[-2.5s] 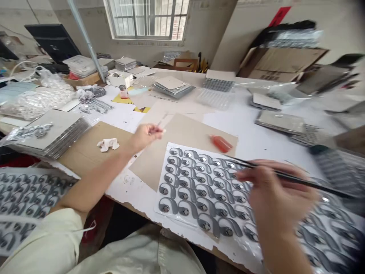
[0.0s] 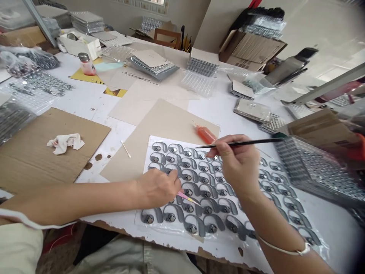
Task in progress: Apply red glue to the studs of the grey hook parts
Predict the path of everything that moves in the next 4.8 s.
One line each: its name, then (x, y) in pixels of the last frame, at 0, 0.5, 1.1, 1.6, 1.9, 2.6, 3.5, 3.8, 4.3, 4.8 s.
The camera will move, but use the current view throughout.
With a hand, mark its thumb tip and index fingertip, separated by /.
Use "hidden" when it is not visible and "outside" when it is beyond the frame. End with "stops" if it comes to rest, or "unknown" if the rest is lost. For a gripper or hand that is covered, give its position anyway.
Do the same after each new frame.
black tweezers: (237, 143) (196, 151) (193, 159) (196, 151) (205, 146) (196, 150) (194, 153) stops
pink tweezers with yellowish tip: (184, 196) (179, 189) stops
left hand: (180, 189)/(168, 185) (175, 182)/(168, 178) stops
right hand: (216, 140)/(218, 145) (183, 152)/(185, 153) (179, 157)/(180, 159) (182, 152)/(185, 152) (188, 147)/(190, 148) (182, 151)/(184, 151) (182, 154)/(182, 153) stops

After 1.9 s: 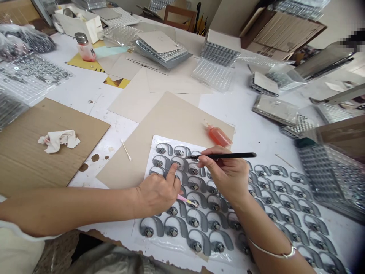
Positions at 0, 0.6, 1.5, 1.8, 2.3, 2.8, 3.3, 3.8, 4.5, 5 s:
black tweezers: (221, 156) (209, 159) (205, 162) (205, 162) (203, 165) (204, 166) (210, 168) (206, 166) (206, 171) (201, 180)
left hand: (180, 190)/(170, 185) (179, 190)/(170, 183) (179, 190)/(171, 184) (179, 190)/(171, 184) (178, 190)/(171, 184) (178, 190)/(172, 184) (178, 191)/(171, 184) (178, 191)/(171, 184) (179, 190)/(171, 184) (178, 190)/(174, 179)
right hand: (199, 155)/(200, 156) (191, 159)/(193, 159) (190, 162)/(190, 161) (190, 162)/(190, 161) (189, 163)/(189, 163) (191, 164)/(190, 163) (191, 167)/(192, 165) (189, 166)/(190, 165) (188, 167)/(188, 167) (188, 175)/(186, 174)

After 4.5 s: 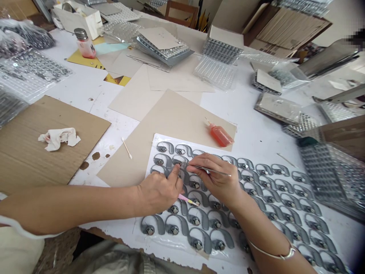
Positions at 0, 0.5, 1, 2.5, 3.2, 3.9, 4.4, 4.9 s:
black tweezers: (208, 170) (203, 178) (206, 176) (205, 178) (215, 160) (209, 157) (210, 154) (207, 150)
right hand: (190, 166)/(189, 166) (190, 174)/(187, 172) (189, 171)/(189, 170) (190, 174)/(188, 171) (197, 160)/(198, 161) (194, 157)/(195, 159) (194, 153)/(195, 157) (197, 148)/(197, 152)

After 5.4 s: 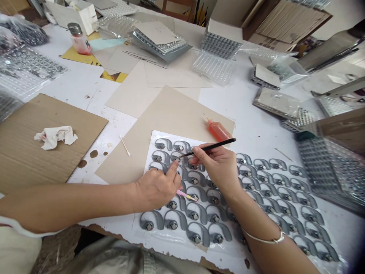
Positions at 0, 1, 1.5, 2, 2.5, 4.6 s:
pink tweezers with yellowish tip: (181, 193) (181, 193) (180, 193) (181, 193) (181, 193) (173, 155)
left hand: (178, 185)/(171, 178) (178, 185)/(170, 178) (180, 185)/(169, 178) (178, 184)/(171, 178) (179, 183)/(170, 178) (174, 159)/(174, 160)

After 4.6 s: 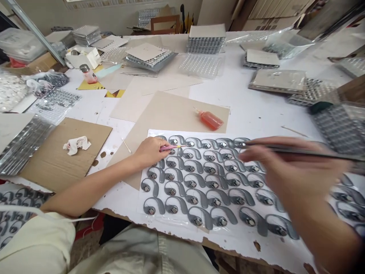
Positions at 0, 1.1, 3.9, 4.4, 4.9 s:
red glue squeeze bottle: (210, 120) (210, 120) (209, 121) (237, 115) (245, 129)
black tweezers: hidden (202, 167) hidden hidden (241, 120)
pink tweezers with yellowish tip: (168, 148) (174, 154) hidden (119, 113) (156, 158)

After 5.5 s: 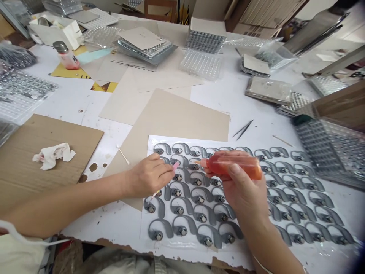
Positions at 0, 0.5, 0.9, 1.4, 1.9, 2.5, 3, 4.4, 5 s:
red glue squeeze bottle: (233, 164) (245, 163) (262, 171) (277, 176) (262, 180) (216, 180) (209, 181) (207, 178) (208, 177)
pink tweezers with yellowish tip: (165, 177) (147, 128) (153, 136) (138, 117) (148, 141) (162, 186) (161, 191) stops
left hand: (173, 173)/(174, 176) (153, 136)/(151, 114) (159, 139)/(160, 132) (146, 122)/(145, 124) (161, 145)/(162, 142) (171, 176)/(178, 175) (173, 175)/(176, 176) (174, 176)/(173, 179) (173, 175)/(171, 180)
right hand: (229, 162)/(228, 155) (246, 158)/(237, 153) (275, 166)/(257, 160) (283, 171)/(263, 176) (251, 171)/(251, 170) (202, 180)/(211, 168) (196, 181)/(205, 169) (195, 177)/(202, 168) (197, 176)/(205, 169)

